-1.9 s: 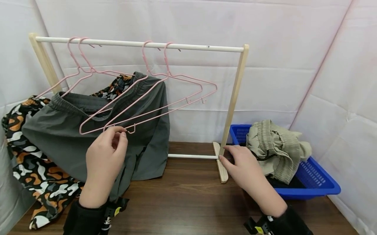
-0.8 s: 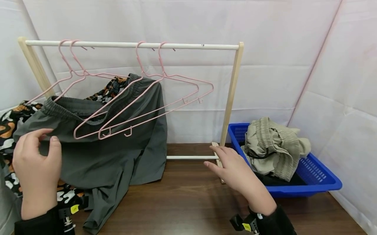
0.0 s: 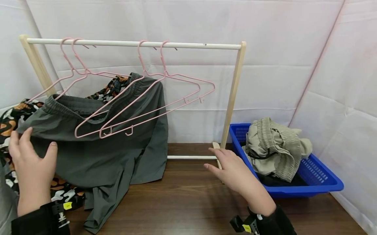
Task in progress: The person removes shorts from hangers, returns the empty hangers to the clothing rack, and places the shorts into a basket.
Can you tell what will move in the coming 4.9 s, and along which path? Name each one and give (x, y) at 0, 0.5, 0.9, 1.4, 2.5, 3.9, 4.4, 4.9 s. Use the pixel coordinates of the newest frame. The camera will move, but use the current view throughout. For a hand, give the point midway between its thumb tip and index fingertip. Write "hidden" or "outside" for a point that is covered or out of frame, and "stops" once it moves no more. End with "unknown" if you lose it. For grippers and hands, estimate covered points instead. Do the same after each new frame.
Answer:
pink wire hanger: (90, 88) (90, 88) (90, 88) (94, 89) (100, 90) (101, 89) (94, 86) (105, 94)
left hand: (45, 136) (38, 139) (29, 139) (30, 133) (60, 133) (61, 129) (50, 130) (44, 132)

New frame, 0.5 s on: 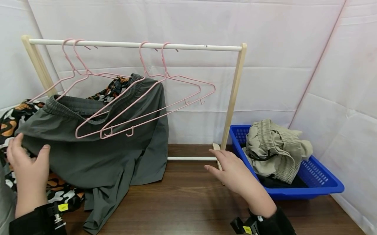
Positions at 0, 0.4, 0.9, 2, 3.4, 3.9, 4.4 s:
pink wire hanger: (91, 89) (91, 89) (95, 90) (101, 90) (102, 89) (96, 86) (106, 95)
left hand: (38, 140) (30, 139) (30, 134) (60, 133) (62, 129) (51, 130) (45, 132)

